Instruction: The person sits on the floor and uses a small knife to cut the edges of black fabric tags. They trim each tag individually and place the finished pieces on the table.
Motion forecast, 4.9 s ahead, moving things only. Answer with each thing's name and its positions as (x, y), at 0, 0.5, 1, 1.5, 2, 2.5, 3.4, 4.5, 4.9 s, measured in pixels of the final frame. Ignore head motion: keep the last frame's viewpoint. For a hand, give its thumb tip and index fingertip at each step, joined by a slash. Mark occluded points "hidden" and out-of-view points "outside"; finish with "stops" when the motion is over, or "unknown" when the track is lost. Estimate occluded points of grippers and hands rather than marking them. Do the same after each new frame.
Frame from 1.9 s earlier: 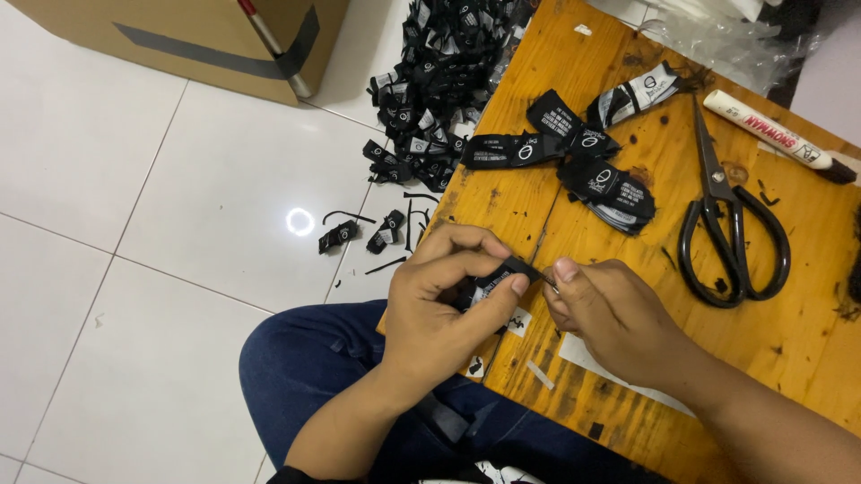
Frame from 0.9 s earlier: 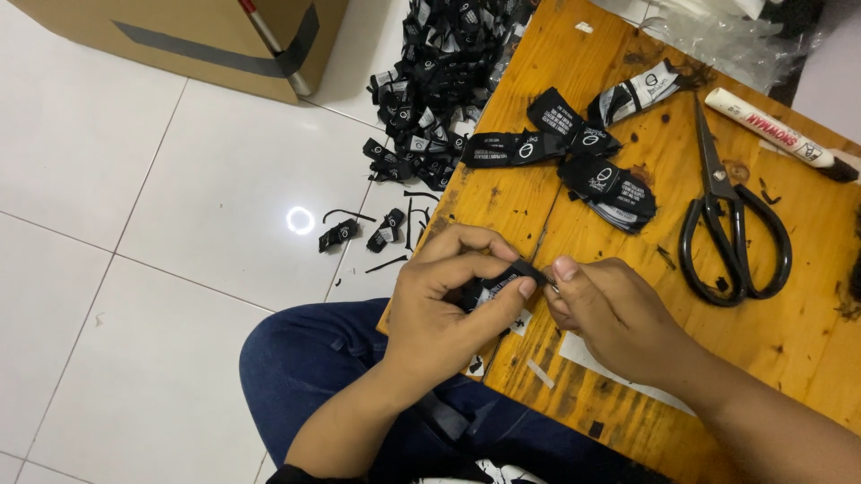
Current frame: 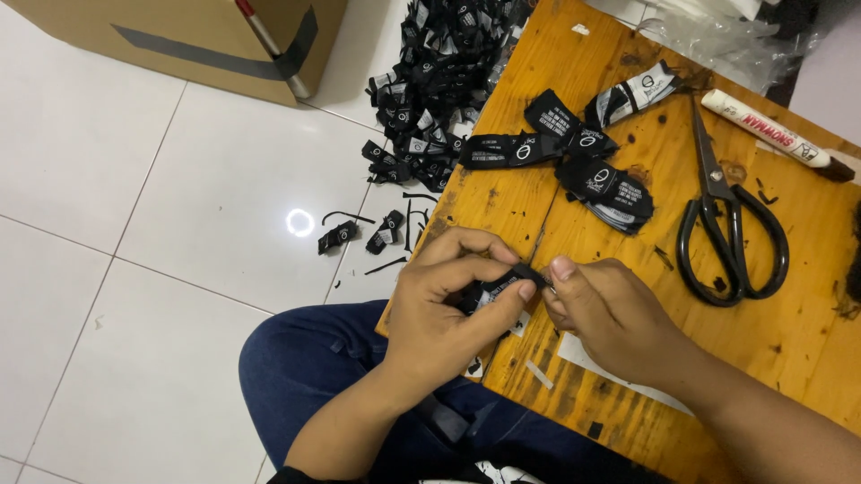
bundle of black fabric tags: (498, 286) (498, 288) (497, 288) (497, 283) (497, 282) (516, 283) (525, 292) (522, 312) (522, 309)
small black thread snips: (552, 286) (552, 288) (553, 290) (554, 287) (555, 282) (614, 279) (623, 269) (646, 255) (621, 271)
left hand: (531, 285)/(521, 282) (534, 286)/(524, 283) (531, 287)/(523, 283) (524, 282)/(519, 275) (522, 280)/(517, 273) (512, 279)/(529, 254) (518, 270)/(519, 228) (542, 298)/(541, 287) (546, 300)/(546, 289)
right hand: (555, 265)/(579, 328) (553, 264)/(578, 329) (555, 262)/(580, 328) (557, 259)/(576, 328) (561, 258)/(579, 326) (541, 313)/(546, 271) (545, 286)/(558, 278) (579, 254)/(568, 260) (544, 290)/(543, 284)

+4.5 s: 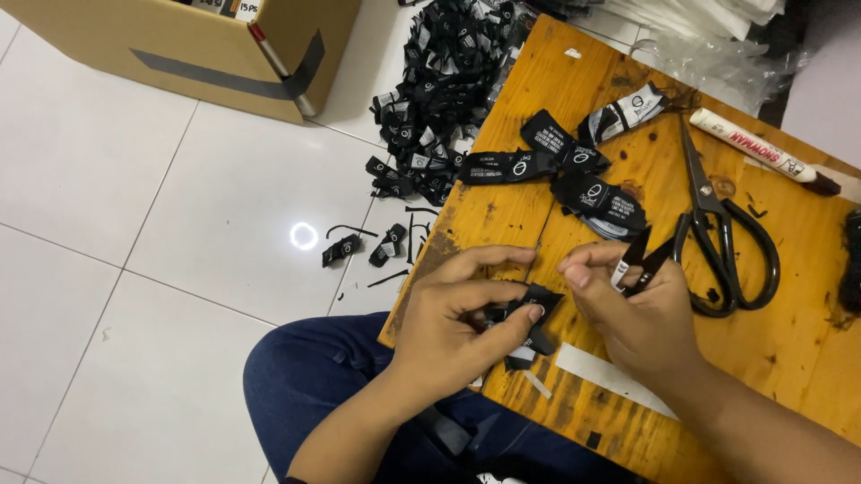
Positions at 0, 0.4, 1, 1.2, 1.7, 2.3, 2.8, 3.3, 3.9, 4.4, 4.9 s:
bundle of black fabric tags: (519, 323) (519, 321) (533, 335) (525, 323) (521, 329) (527, 356) (527, 363) (535, 360) (535, 363) (537, 357) (538, 350)
small black thread snips: (638, 268) (615, 283) (627, 251) (622, 243) (590, 296) (580, 313) (566, 316) (570, 314) (568, 319) (571, 319) (614, 304)
left hand: (538, 310)/(538, 299) (541, 311)/(542, 301) (546, 309)/(542, 299) (538, 299)/(537, 292) (544, 299)/(542, 289) (548, 333)/(545, 328) (554, 335)/(554, 331) (555, 330)/(560, 326) (556, 331)/(558, 324) (552, 328)/(557, 324) (550, 321)/(554, 310)
right hand: (574, 267)/(564, 273) (541, 302)/(540, 296) (571, 257)/(563, 249) (647, 207)/(585, 241) (601, 268)/(586, 327) (600, 291)/(597, 348) (589, 285)/(584, 344) (592, 280)/(587, 347) (589, 277)/(590, 350) (585, 274)/(594, 351) (563, 313)/(567, 291)

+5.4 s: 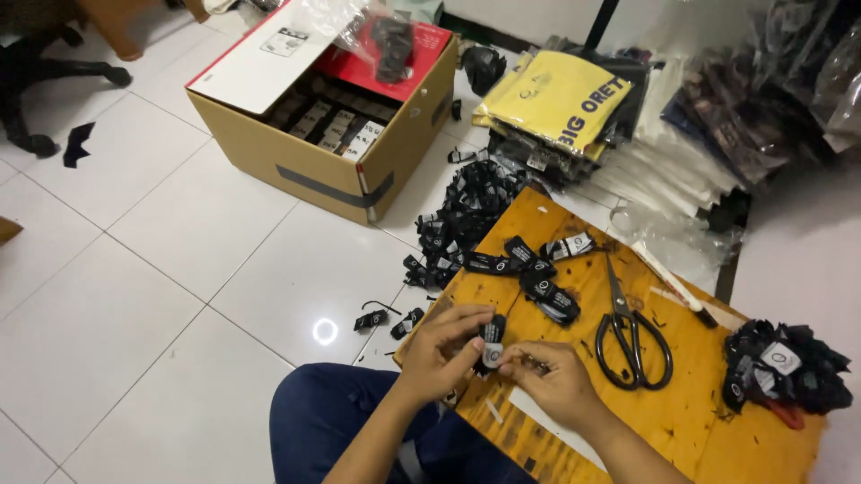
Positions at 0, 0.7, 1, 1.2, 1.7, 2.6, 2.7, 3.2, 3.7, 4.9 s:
bundle of black fabric tags: (491, 346) (501, 357) (502, 355) (500, 358) (496, 360) (493, 356) (497, 359) (494, 355) (482, 358) (470, 340)
small black thread snips: (533, 363) (550, 345) (555, 340) (556, 342) (554, 345) (548, 346) (548, 346) (547, 351) (543, 351) (505, 348)
left hand: (483, 337)/(494, 315) (493, 345)/(498, 323) (494, 348)/(498, 321) (494, 353)/(498, 326) (489, 343)/(498, 337) (479, 332)/(481, 320) (482, 335)/(489, 302) (493, 359)/(498, 343) (490, 355)/(492, 361) (484, 343)/(488, 344)
right hand: (498, 368)/(495, 364) (513, 349)/(519, 341) (513, 346)/(520, 343) (512, 347)/(513, 332) (511, 347)/(513, 334) (509, 346)/(512, 346) (510, 347)/(512, 346) (504, 355)/(506, 357) (506, 352)/(507, 349) (515, 324)/(515, 381)

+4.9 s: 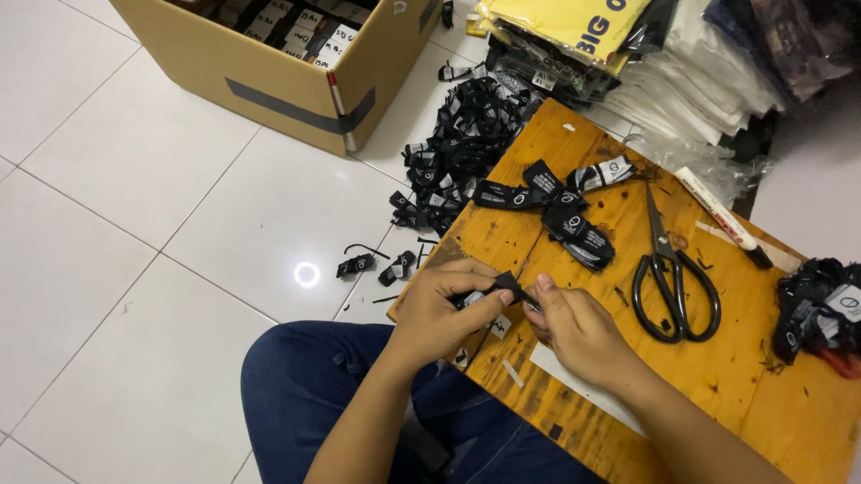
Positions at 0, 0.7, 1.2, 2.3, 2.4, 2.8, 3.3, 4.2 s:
small black thread snips: (530, 300) (530, 302) (529, 302) (528, 302) (527, 302) (529, 306) (528, 305) (581, 285)
left hand: (509, 295)/(513, 296) (510, 298)/(516, 296) (510, 297)/(515, 298) (508, 293)/(515, 299) (507, 291)/(514, 300) (512, 296)/(519, 307) (511, 298)/(518, 307) (521, 310)/(526, 289)
right hand: (544, 269)/(542, 339) (540, 275)/(546, 345) (542, 271)/(544, 344) (539, 275)/(546, 346) (540, 276)/(547, 346) (538, 278)/(547, 348) (537, 278)/(547, 346) (525, 295)/(538, 277)

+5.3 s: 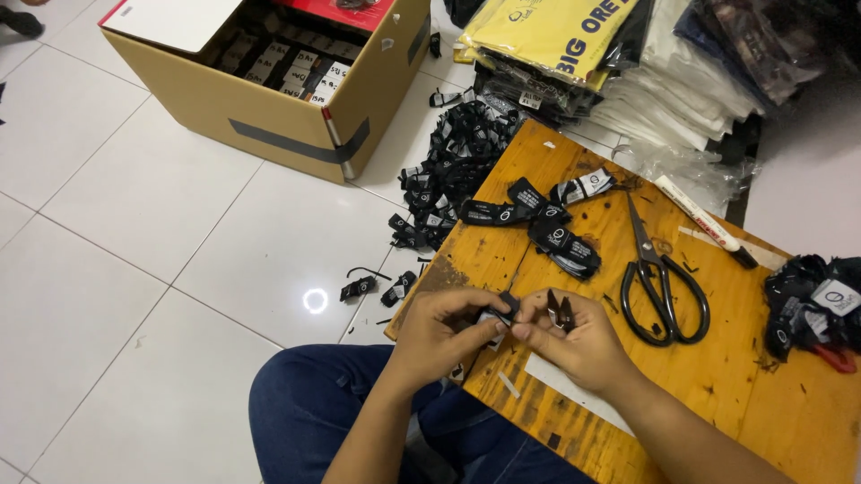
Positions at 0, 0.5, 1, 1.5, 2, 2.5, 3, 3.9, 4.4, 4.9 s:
bundle of black fabric tags: (495, 315) (497, 318) (493, 331) (473, 305) (476, 309) (478, 313) stops
small black thread snips: (560, 312) (564, 306) (564, 307) (545, 304) (516, 309) stops
left hand: (505, 326)/(506, 308) (507, 328)/(512, 319) (499, 315)/(506, 287) (497, 300)/(498, 302) stops
right hand: (506, 322)/(514, 311) (514, 317)/(516, 307) (517, 309)/(516, 298) (569, 275)/(515, 316) (529, 280)/(511, 343) (523, 283)/(518, 345) stops

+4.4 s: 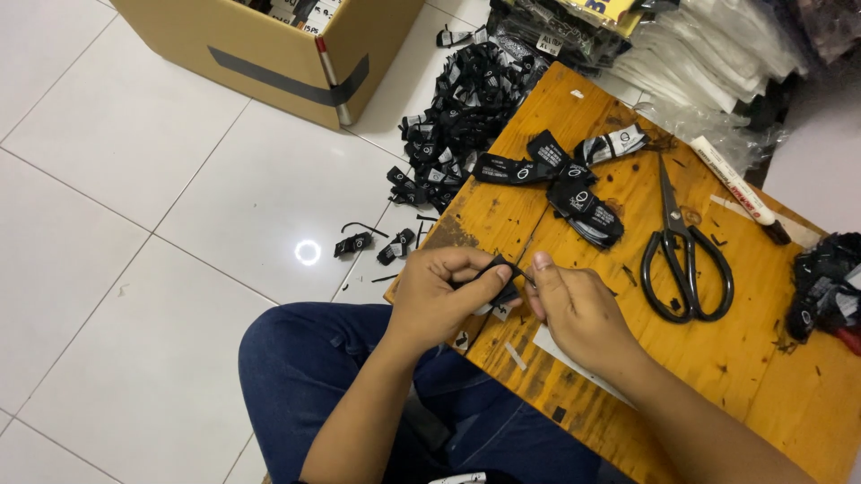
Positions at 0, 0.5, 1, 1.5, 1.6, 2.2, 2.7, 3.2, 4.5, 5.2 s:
small black thread snips: (527, 278) (529, 282) (530, 283) (532, 283) (532, 283) (532, 283) (532, 284) (533, 283) (534, 276) (596, 254)
right hand: (545, 249)/(538, 321) (542, 249)/(534, 322) (544, 249)/(537, 322) (544, 249)/(538, 323) (545, 249)/(539, 323) (545, 248)/(542, 323) (543, 248)/(540, 322) (545, 246)/(539, 323) (554, 239)/(538, 314) (558, 251)/(542, 253)

